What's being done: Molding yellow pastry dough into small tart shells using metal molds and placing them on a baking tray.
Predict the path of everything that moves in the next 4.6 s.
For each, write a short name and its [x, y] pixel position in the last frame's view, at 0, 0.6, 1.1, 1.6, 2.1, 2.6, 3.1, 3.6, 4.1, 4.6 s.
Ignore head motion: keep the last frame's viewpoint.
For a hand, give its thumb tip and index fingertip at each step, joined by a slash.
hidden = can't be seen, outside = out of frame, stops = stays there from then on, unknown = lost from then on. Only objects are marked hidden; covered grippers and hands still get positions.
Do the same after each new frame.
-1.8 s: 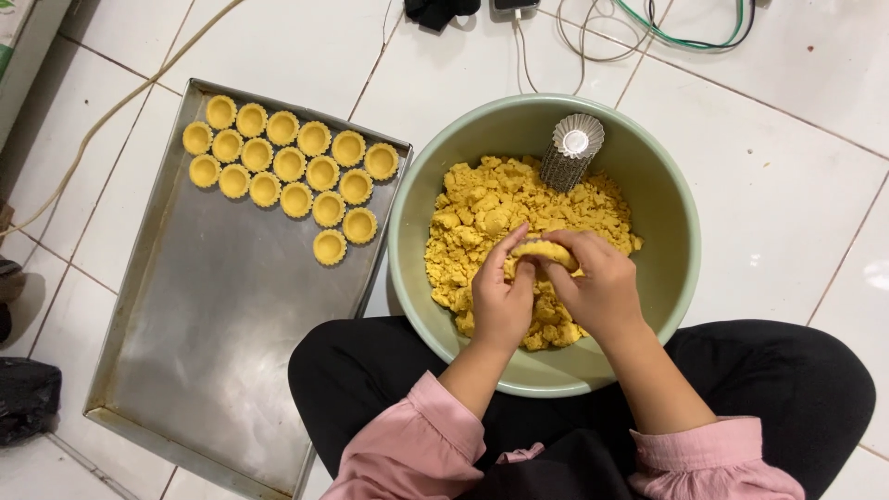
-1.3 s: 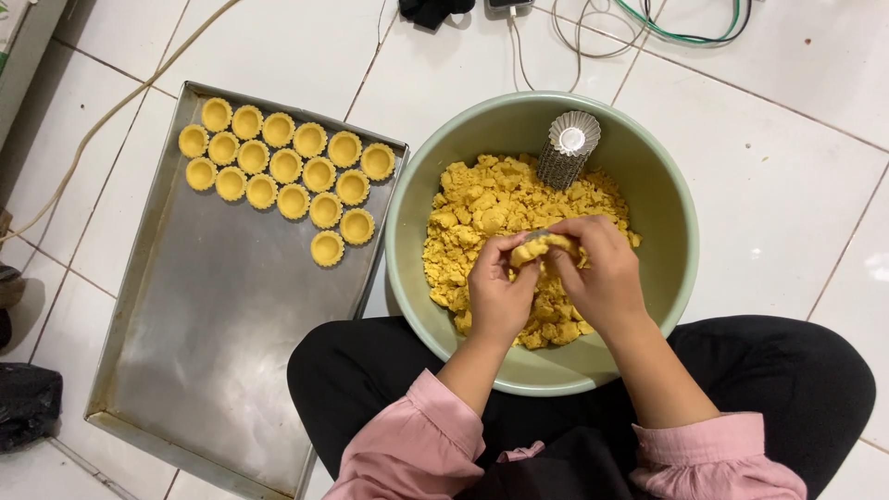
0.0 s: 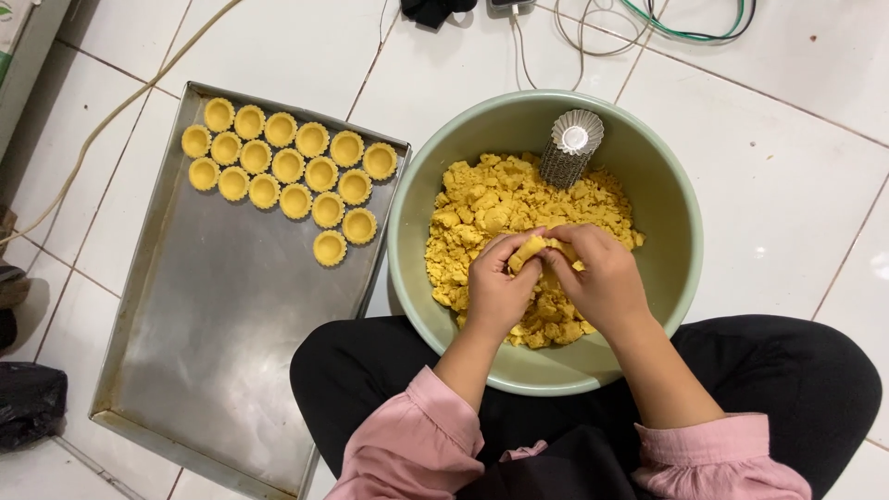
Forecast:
fluted tart mold lined with yellow dough: [539, 250] [515, 255] [499, 259] [514, 258] [529, 258] [523, 259] stops
left hand: [535, 257]/[543, 230] [519, 258]/[515, 232] [517, 257]/[523, 236] [521, 274]/[532, 241] [532, 267]/[530, 232] [529, 269]/[534, 239] [533, 263]/[531, 237] [529, 263]/[533, 237] [542, 262]/[536, 235] [533, 261]/[527, 234]
right hand: [548, 248]/[551, 235] [524, 283]/[554, 207] [503, 337]/[509, 256] [507, 350]/[505, 276] [533, 271]/[536, 244] [484, 369]/[483, 297] [511, 353]/[508, 264] [513, 367]/[501, 282] [499, 389]/[491, 314] [495, 404]/[469, 328]

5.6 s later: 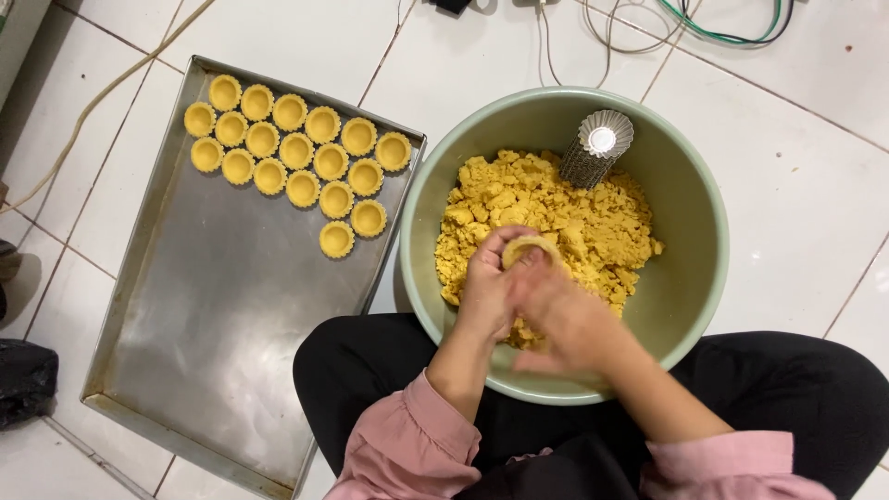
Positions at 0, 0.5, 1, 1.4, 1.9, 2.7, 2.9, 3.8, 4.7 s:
fluted tart mold lined with yellow dough: [531, 254] [548, 258] [551, 258] [549, 262] [550, 267] [561, 289] [575, 291] hidden [557, 300]
left hand: [540, 252]/[531, 229] [552, 259]/[546, 242] [543, 268]/[553, 214] [541, 272]/[555, 220] [537, 278]/[557, 229] [526, 240]/[572, 217] [550, 255]/[578, 220] [563, 282]/[594, 248] [503, 251]/[567, 265]
right hand: [505, 362]/[506, 285] [549, 260]/[546, 227] [554, 255]/[555, 239] [551, 263]/[555, 248] [550, 268]/[554, 255] [647, 329]/[666, 232] [597, 255]/[601, 195] [534, 339]/[537, 239] [590, 272]/[555, 263]

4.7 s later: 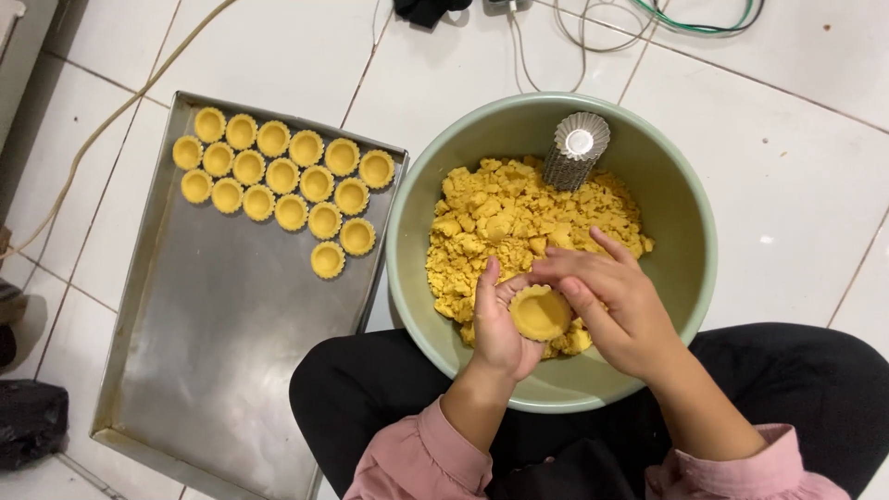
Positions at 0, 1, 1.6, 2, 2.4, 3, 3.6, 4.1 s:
fluted tart mold lined with yellow dough: [540, 311] [533, 307] [531, 316] [529, 308] [531, 297] [262, 284] [316, 236] [316, 236]
green plastic bowl of crumbly dough: [551, 251] [551, 251] [551, 251] [551, 251] [551, 251] [551, 251] [551, 251] [569, 282]
left hand: [486, 265]/[550, 275] [485, 249]/[566, 285] [495, 249]/[556, 291] [482, 245]/[560, 281] [479, 239]/[538, 277] [250, 297]/[240, 279] [248, 296]/[247, 287] [349, 288]/[351, 265]
right hand: [567, 282]/[533, 275] [534, 298]/[590, 239] [522, 306]/[518, 286] [533, 303]/[543, 252] [553, 272]/[553, 243] [533, 278]/[530, 269] [525, 283]/[527, 274] [505, 369]/[530, 378]

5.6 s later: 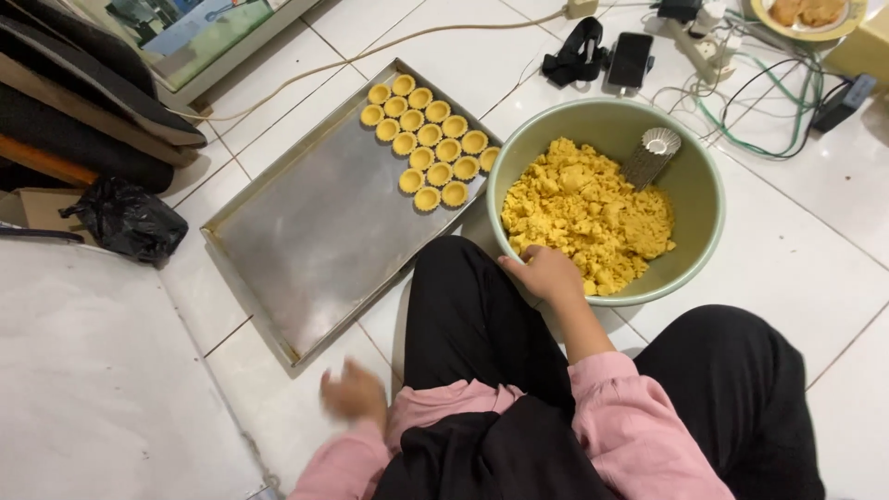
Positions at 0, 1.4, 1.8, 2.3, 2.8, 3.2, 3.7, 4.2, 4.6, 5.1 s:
metal baking tray: [347, 212] [364, 172] [369, 168] stops
green plastic bowl of crumbly dough: [606, 201] [589, 212] stops
lump of yellow dough: hidden hidden hidden hidden [570, 235] [535, 199] [602, 205] [586, 206] [589, 213] hidden
left hand: [359, 369]/[346, 367] [449, 191]/[453, 189] [447, 199]/[446, 199] [541, 181]/[544, 180] [532, 188]/[535, 186] [565, 191]/[552, 204] [568, 167]/[548, 175] [586, 196]/[572, 192] [550, 184]/[552, 192] [565, 190]/[585, 200]
right hand: [503, 261]/[526, 269] [550, 271]/[559, 286] [562, 283]/[559, 291] [569, 285]/[560, 225] [570, 242]/[567, 236] [566, 211]/[554, 201] [573, 206]/[586, 207] [583, 220]/[593, 197] [584, 212]/[577, 205] [582, 184]/[583, 159]

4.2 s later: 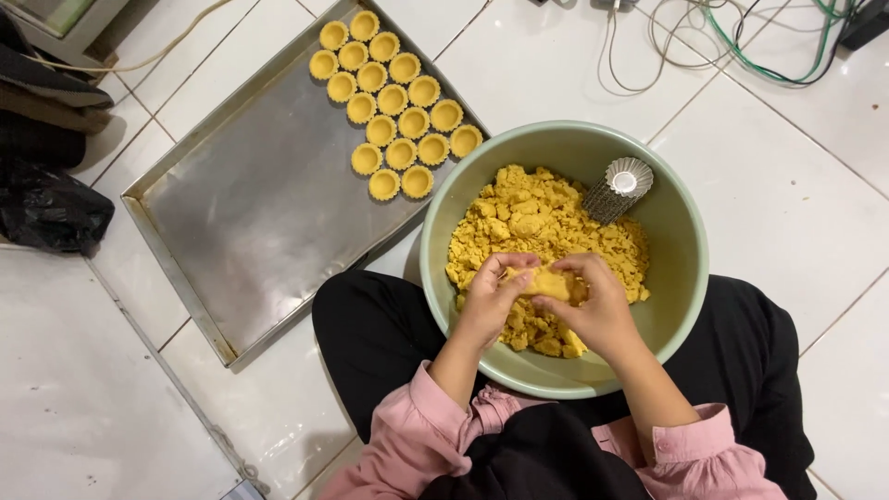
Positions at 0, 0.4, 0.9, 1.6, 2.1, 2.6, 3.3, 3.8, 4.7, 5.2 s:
fluted metal tart mold: [628, 178] [628, 178] [628, 178] [625, 202] [519, 287] [519, 295] [528, 292] [539, 292] [537, 296] [538, 303]
lump of yellow dough: [542, 283] [547, 290] hidden hidden [582, 284] [519, 294] [527, 291] [537, 291] [534, 296] [536, 304]
left hand: [539, 280]/[525, 259] [496, 252]/[502, 255] [515, 262]/[547, 258] [477, 262]/[492, 252] [517, 293]/[523, 260] [530, 304]/[522, 272] [523, 300]/[524, 281] [528, 303]/[524, 289] [536, 307]/[530, 286] [535, 308]/[531, 291]
right hand: [540, 298]/[553, 267] [539, 293]/[533, 274] [528, 281]/[534, 230] [614, 234]/[622, 224] [564, 305]/[584, 261] [532, 312]/[524, 270] [537, 299]/[534, 279] [545, 298]/[546, 280] stops

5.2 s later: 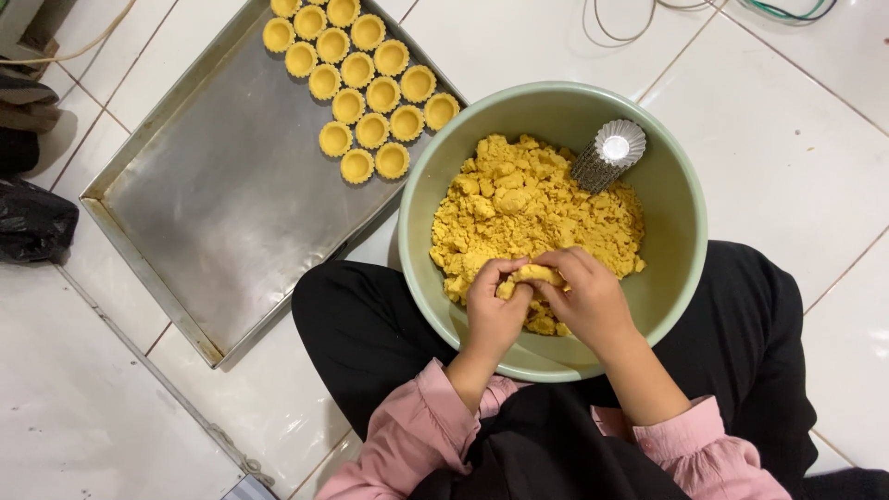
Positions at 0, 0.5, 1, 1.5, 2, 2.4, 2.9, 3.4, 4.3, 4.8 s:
right hand: [539, 270]/[541, 256] [541, 270]/[545, 257] [539, 272]/[545, 257] [527, 294]/[542, 257] [513, 383]/[497, 289] [515, 354]/[515, 259] [510, 356]/[508, 274] [517, 353]/[523, 268] [522, 376]/[506, 303] [517, 384]/[500, 306]

